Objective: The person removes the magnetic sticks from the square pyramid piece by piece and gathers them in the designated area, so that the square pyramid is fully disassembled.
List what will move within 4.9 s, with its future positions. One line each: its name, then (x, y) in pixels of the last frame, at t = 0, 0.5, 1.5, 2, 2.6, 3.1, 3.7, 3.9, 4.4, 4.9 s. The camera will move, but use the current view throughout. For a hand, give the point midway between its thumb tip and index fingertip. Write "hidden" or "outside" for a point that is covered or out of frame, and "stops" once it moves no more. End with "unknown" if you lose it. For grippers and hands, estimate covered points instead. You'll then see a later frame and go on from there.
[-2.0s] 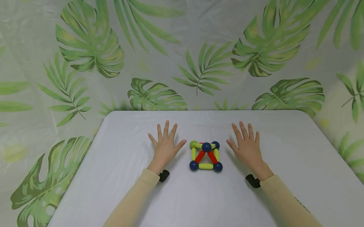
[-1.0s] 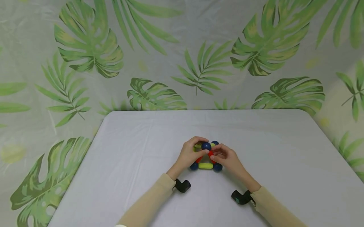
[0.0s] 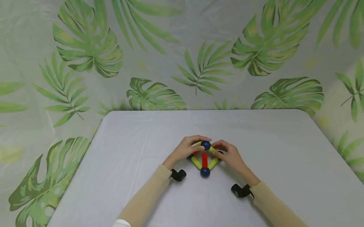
dark blue magnetic ball: (206, 145) (207, 145) (209, 144) (209, 144) (209, 144) (206, 148) (205, 147) (204, 145) (190, 134) (188, 126)
dark blue magnetic ball: (205, 172) (193, 167) (191, 164) hidden hidden hidden hidden hidden (190, 146) (190, 146)
dark blue magnetic ball: (216, 154) (216, 165) (214, 169) (192, 161) (191, 162) (189, 166) stops
dark blue magnetic ball: (189, 156) (195, 145) (208, 144) (215, 143) hidden hidden (213, 148) stops
lime green magnetic ball: hidden (213, 143) (214, 158) (214, 166) (213, 167) (213, 171) stops
red magnetic stick: (205, 161) (198, 158) (197, 157) hidden hidden (197, 146) stops
red magnetic stick: (196, 153) (198, 145) (201, 143) hidden hidden hidden hidden hidden (209, 150) (209, 150)
red magnetic stick: hidden hidden (217, 157) (204, 163) (202, 164) (201, 168) stops
lime green magnetic stick: (213, 150) (211, 154) (210, 158) hidden hidden hidden (194, 159) stops
lime green magnetic stick: hidden hidden (216, 146) (212, 154) (210, 158) (209, 162) stops
lime green magnetic stick: (213, 163) (205, 166) (202, 166) hidden hidden hidden hidden hidden (189, 157) (189, 157)
lime green magnetic stick: (196, 163) hidden hidden hidden hidden hidden hidden hidden (202, 149) (202, 149)
left hand: (209, 143) (210, 144) (212, 143) (212, 143) (212, 144) (209, 148) (209, 147) (206, 143) (193, 133) (191, 125)

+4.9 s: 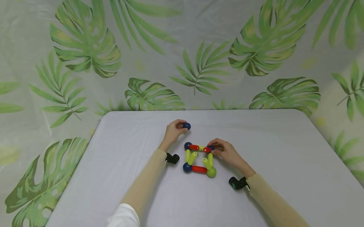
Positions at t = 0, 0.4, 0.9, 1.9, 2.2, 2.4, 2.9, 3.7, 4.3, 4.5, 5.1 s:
red magnetic stick: (194, 148) (194, 148) (194, 148) (195, 150) (196, 148) (195, 145) (188, 138) (160, 126) stops
left hand: (190, 126) (190, 121) (190, 119) (198, 150) (199, 148) (200, 146) (191, 138) (163, 125) (187, 146) (195, 158) (197, 157)

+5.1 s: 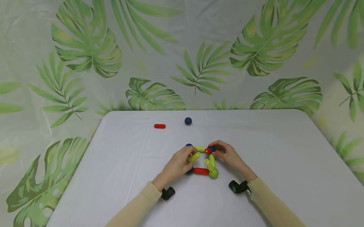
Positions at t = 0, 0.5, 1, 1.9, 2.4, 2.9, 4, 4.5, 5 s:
red magnetic stick: (208, 151) (208, 151) (208, 151) (208, 151) (208, 150) (197, 146) (160, 132) stops
lime green magnetic stick: (194, 157) (165, 135) (160, 130) stops
left hand: (197, 157) (167, 135) (161, 128) (186, 135) (210, 151) (195, 144) (158, 130) (200, 154) (206, 165)

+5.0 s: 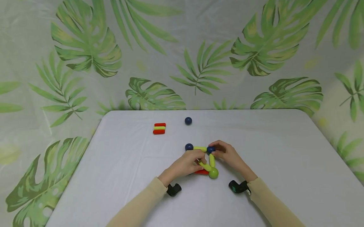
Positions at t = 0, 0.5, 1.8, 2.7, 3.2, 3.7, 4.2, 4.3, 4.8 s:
dark blue magnetic ball: (189, 148) (189, 148) (189, 148) (188, 142) (181, 124) stops
lime green magnetic stick: (205, 166) (179, 146) (159, 135) stops
lime green magnetic stick: (189, 158) (189, 158) (189, 158) (189, 158) (189, 158) (189, 158) (188, 156) (188, 156) (171, 142)
left hand: (206, 165) (180, 146) (187, 143) (195, 143) (186, 123) (186, 124) (194, 156) (193, 156) (176, 142)

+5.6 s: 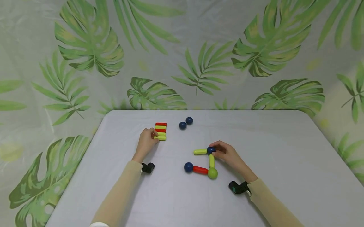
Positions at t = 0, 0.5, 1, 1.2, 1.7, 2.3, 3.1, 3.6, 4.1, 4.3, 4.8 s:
dark blue magnetic ball: (188, 167) (188, 167) (188, 167) (188, 167) (188, 167) (188, 167) (191, 158) (192, 130) stops
lime green magnetic stick: (200, 152) (200, 152) (198, 149) (191, 146) (160, 144) stops
left hand: (161, 137) (195, 149) (201, 150) (192, 146) (163, 144) (183, 154) (197, 160) (197, 129) (196, 128) (201, 143) (208, 173)

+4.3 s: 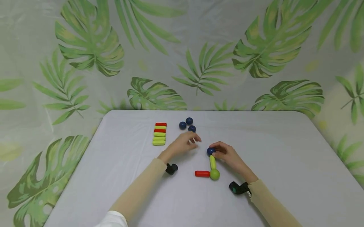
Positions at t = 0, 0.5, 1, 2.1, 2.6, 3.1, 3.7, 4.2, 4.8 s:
dark blue magnetic ball: (211, 151) (211, 151) (211, 151) (212, 152) (218, 155) (219, 159) (220, 159) (221, 160) (214, 161)
lime green magnetic ball: (214, 175) (214, 175) (214, 175) (217, 174) (201, 169) (198, 159) (184, 134) (185, 133) (187, 137)
red magnetic stick: (202, 173) (203, 174) (183, 155) (159, 146) stops
lime green magnetic stick: (213, 162) (213, 162) (213, 162) (214, 162) (211, 162) (209, 160) (209, 161) (209, 160) (201, 160)
left hand: (201, 144) (208, 173) (186, 156) (164, 144) (188, 155) (203, 159) (188, 133) (190, 133) (205, 159)
right hand: (213, 150) (213, 150) (213, 150) (215, 150) (219, 153) (219, 157) (220, 157) (220, 158) (215, 158)

